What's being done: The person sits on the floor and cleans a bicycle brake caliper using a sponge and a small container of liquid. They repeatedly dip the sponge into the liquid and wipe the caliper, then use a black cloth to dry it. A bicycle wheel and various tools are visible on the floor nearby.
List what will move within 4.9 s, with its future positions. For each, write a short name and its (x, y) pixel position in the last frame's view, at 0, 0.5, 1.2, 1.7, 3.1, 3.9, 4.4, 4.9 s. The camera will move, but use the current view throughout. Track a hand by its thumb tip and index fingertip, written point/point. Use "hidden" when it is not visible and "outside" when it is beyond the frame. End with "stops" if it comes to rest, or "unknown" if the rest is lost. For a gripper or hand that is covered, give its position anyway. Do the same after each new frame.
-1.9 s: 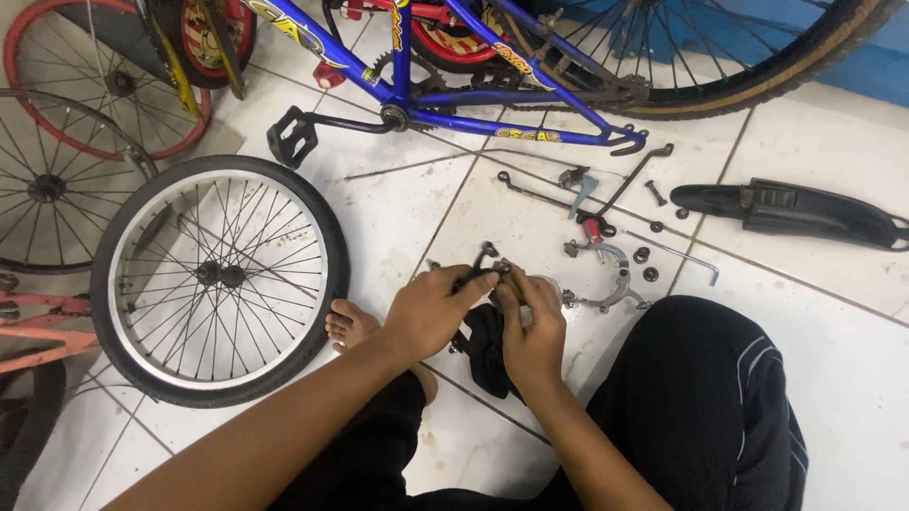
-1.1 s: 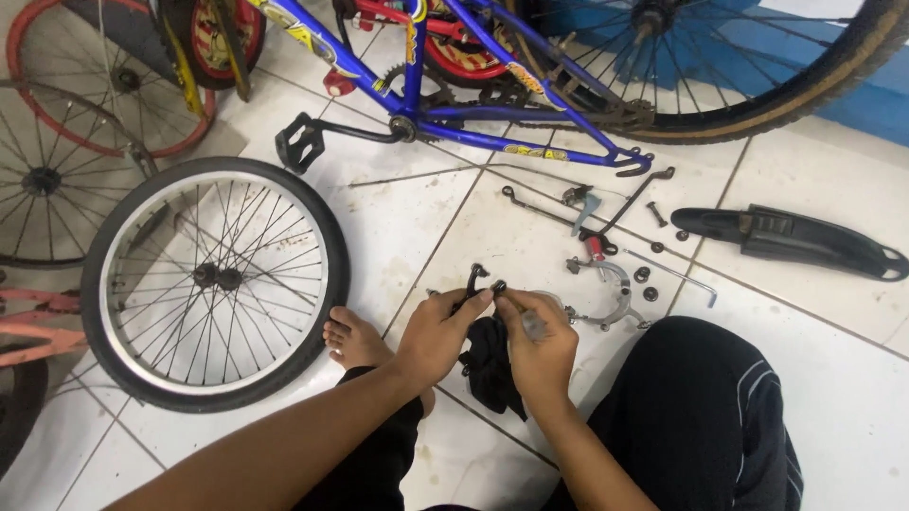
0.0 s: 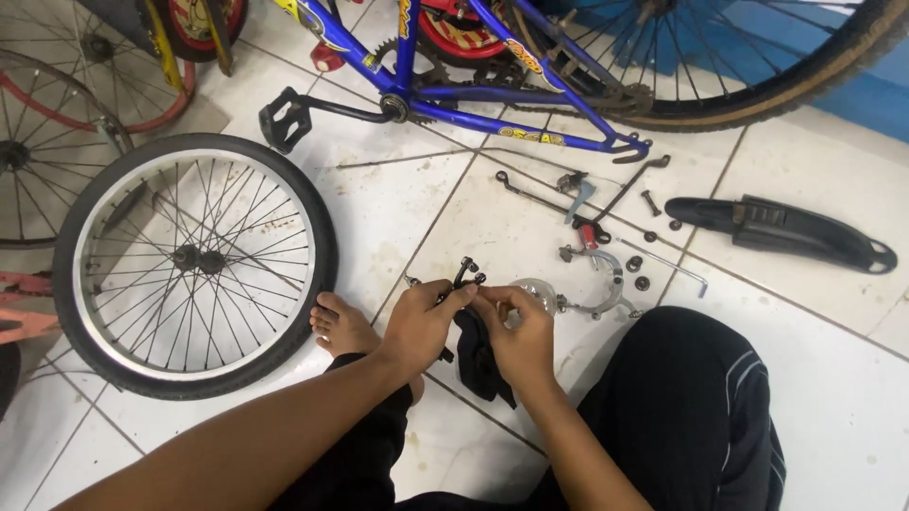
black bicycle brake caliper: (454, 288) (456, 285) (461, 286) (460, 280) (465, 305) (462, 301) (460, 292) (463, 286)
small yellow-green sponge: hidden hidden (522, 308) (522, 304) (462, 297) (458, 305) (471, 296) (490, 279)
left hand: (468, 283)/(464, 311) (469, 281)/(457, 316) (473, 279)/(468, 315) (475, 275)/(464, 313) (460, 262)/(474, 327) (456, 270)/(466, 329) (450, 252)/(466, 317) (448, 248)/(463, 316)
right hand: (471, 300)/(480, 297) (471, 302)/(479, 299) (495, 291)/(501, 293) (498, 290)/(498, 285) (464, 304)/(464, 295) (460, 314)/(457, 306) (483, 300)/(474, 293) (494, 287)/(490, 280)

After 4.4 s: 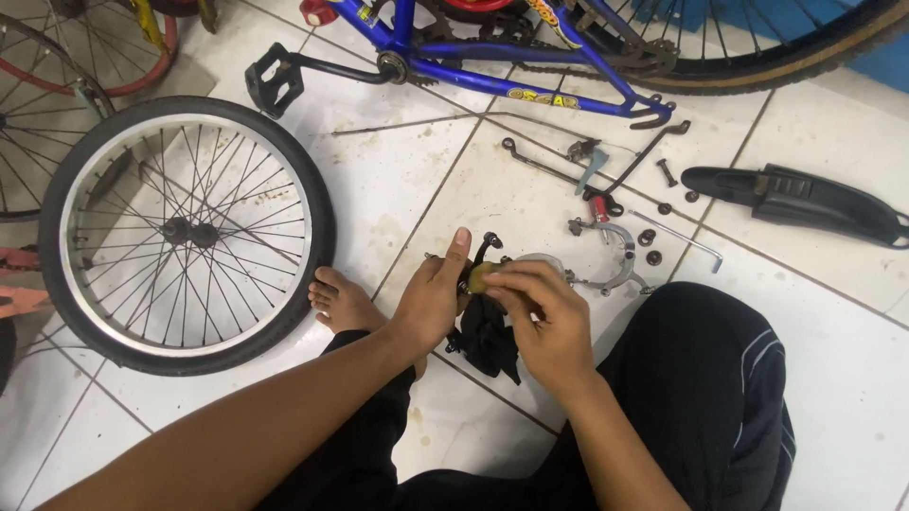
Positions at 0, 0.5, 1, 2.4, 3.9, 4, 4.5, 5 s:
black bicycle brake caliper: (469, 273) (472, 266) (474, 265) (469, 262) (478, 260) (471, 253) (455, 248) (445, 238)
small yellow-green sponge: (481, 277) (501, 259) (503, 266) (483, 273) (508, 267) (507, 262) stops
left hand: (459, 230)/(474, 298) (456, 226)/(471, 297) (449, 226)/(470, 302) (446, 215)/(468, 290) (462, 219)/(475, 289) (454, 214)/(468, 281) (443, 209)/(457, 275) (424, 194)/(435, 266)
right hand: (494, 282)/(485, 274) (505, 267)/(501, 260) (503, 270)/(504, 263) (479, 281)/(488, 277) (510, 268)/(515, 259) (498, 271)/(504, 256) (514, 261)/(510, 246) (505, 268)/(506, 248)

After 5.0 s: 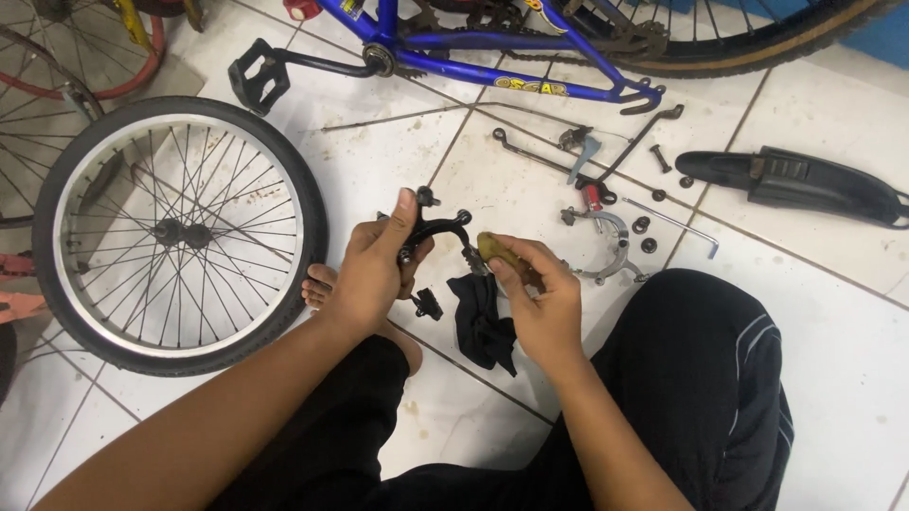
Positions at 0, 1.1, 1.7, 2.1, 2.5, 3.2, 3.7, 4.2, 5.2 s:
black bicycle brake caliper: (428, 231) (420, 224) (425, 234) (442, 250) (433, 240) (444, 238) (440, 240) (414, 192) (403, 196)
small yellow-green sponge: (494, 248) (480, 253) (474, 249) (448, 260) (455, 263) (436, 303) (428, 303) (476, 276) (454, 282)
left hand: (403, 187)/(419, 260) (396, 185)/(423, 255) (404, 201)/(427, 263) (430, 219)/(445, 282) (417, 210)/(436, 270) (428, 208)/(440, 272) (423, 208)/(436, 274) (366, 158)/(410, 228) (363, 166)/(406, 232)
right hand: (492, 260)/(492, 240) (492, 247)/(480, 245) (478, 259)/(477, 244) (450, 271)/(443, 265) (467, 270)/(461, 263) (431, 315)/(428, 295) (433, 306)/(424, 296) (486, 273)/(467, 267) (463, 276)/(470, 288)

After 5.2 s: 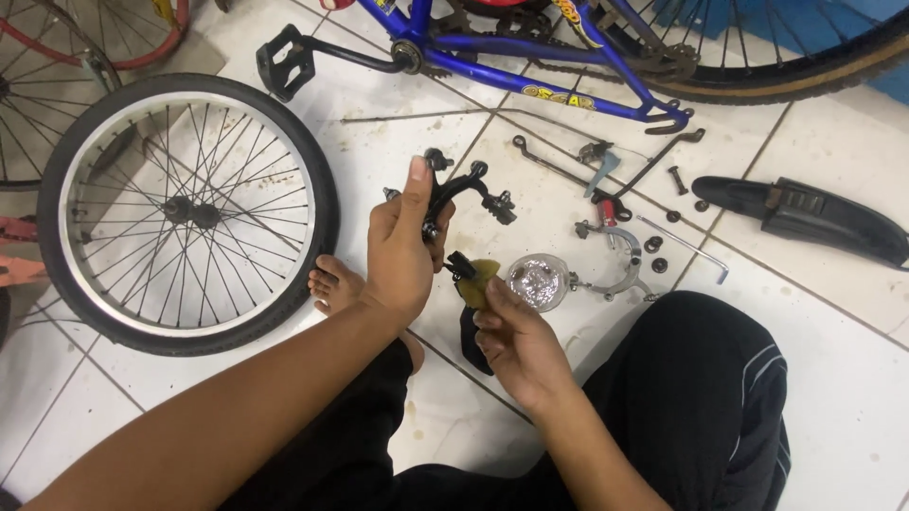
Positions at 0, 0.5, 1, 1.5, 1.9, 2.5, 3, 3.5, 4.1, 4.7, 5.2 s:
black bicycle brake caliper: (446, 192) (449, 188) (454, 204) (477, 233) (479, 233) (484, 239) (486, 240) (470, 233) (480, 258) stops
small yellow-green sponge: (479, 281) (480, 292) (503, 271) (482, 287) (496, 275) (474, 297) (470, 308) (460, 304) (548, 278) (548, 287) (539, 281)
left hand: (411, 158)/(442, 228) (411, 158)/(447, 227) (424, 170)/(449, 237) (465, 190)/(475, 260) (467, 195)/(474, 265) (472, 200)/(477, 270) (478, 201)/(478, 271) (458, 196)/(460, 264) (468, 221)/(477, 283) stops
right hand: (489, 277)/(493, 289) (493, 272)/(492, 289) (508, 276)/(503, 258) (485, 293)/(482, 276) (499, 279)/(497, 268) (468, 304)/(469, 276) (480, 304)/(466, 278) (464, 308)/(458, 289) (560, 288)/(552, 266) (550, 300)/(546, 285) (557, 276)/(549, 274)

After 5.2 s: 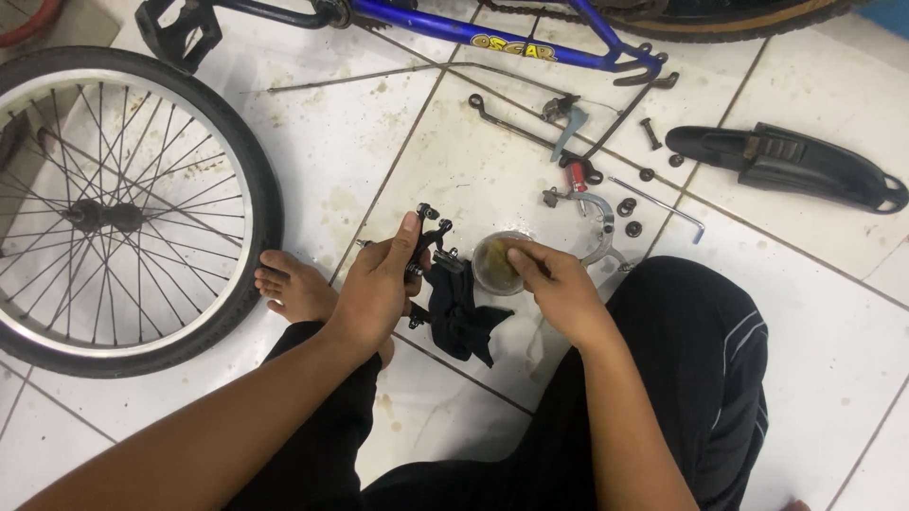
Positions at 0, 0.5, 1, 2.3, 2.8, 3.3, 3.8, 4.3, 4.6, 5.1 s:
small yellow-green sponge: (498, 257) (517, 250) (507, 259) (507, 256) (501, 271) (503, 265) stops
right hand: (516, 252)/(509, 246) (516, 263)/(519, 239) (527, 264)/(515, 247) (520, 260)/(514, 243) (507, 285)/(499, 256) (500, 295)/(508, 270) (512, 276)/(498, 259) (517, 267)/(501, 258) (501, 277)/(496, 251) (522, 266)/(501, 251)

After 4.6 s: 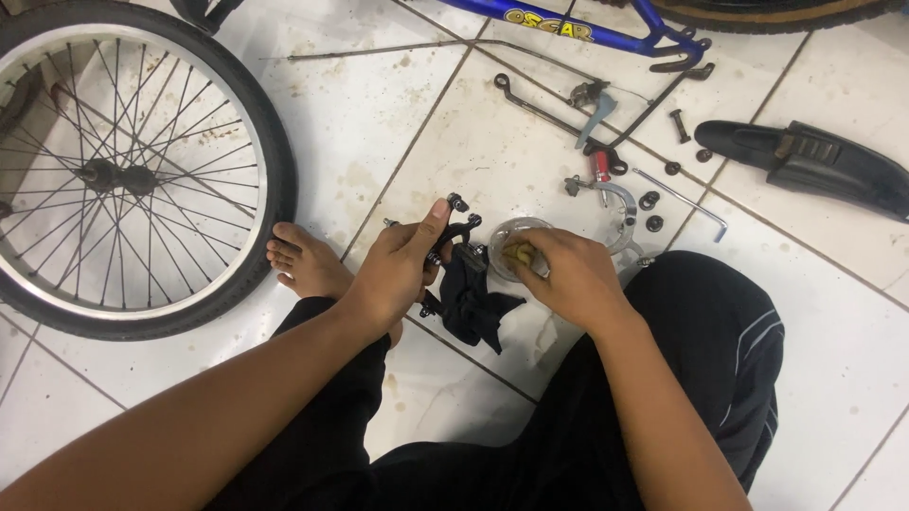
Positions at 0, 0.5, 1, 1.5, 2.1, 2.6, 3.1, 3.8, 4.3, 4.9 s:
black bicycle brake caliper: (452, 234) (457, 238) (457, 238) (458, 240) (449, 242) (448, 243) (443, 256) (434, 258) stops
small yellow-green sponge: (520, 253) (523, 253) (518, 247) (527, 239) (518, 247) (458, 264) (462, 260) (447, 253) (447, 268) (457, 242)
left hand: (435, 195)/(448, 265) (441, 200)/(448, 271) (442, 200)/(450, 271) (442, 204)/(446, 274) (434, 203)/(446, 275) (443, 203)/(450, 269) (431, 193)/(441, 245) (416, 193)/(451, 268) (407, 191)/(432, 247) (416, 192)/(436, 246)
right hand: (519, 266)/(515, 239) (540, 256)/(520, 240) (519, 260)/(515, 234) (530, 248)/(521, 229) (527, 243)/(504, 224) (461, 271)/(448, 253) (469, 265)/(459, 248) (461, 262)/(449, 252) (459, 272)/(440, 264) (468, 250)/(455, 239)

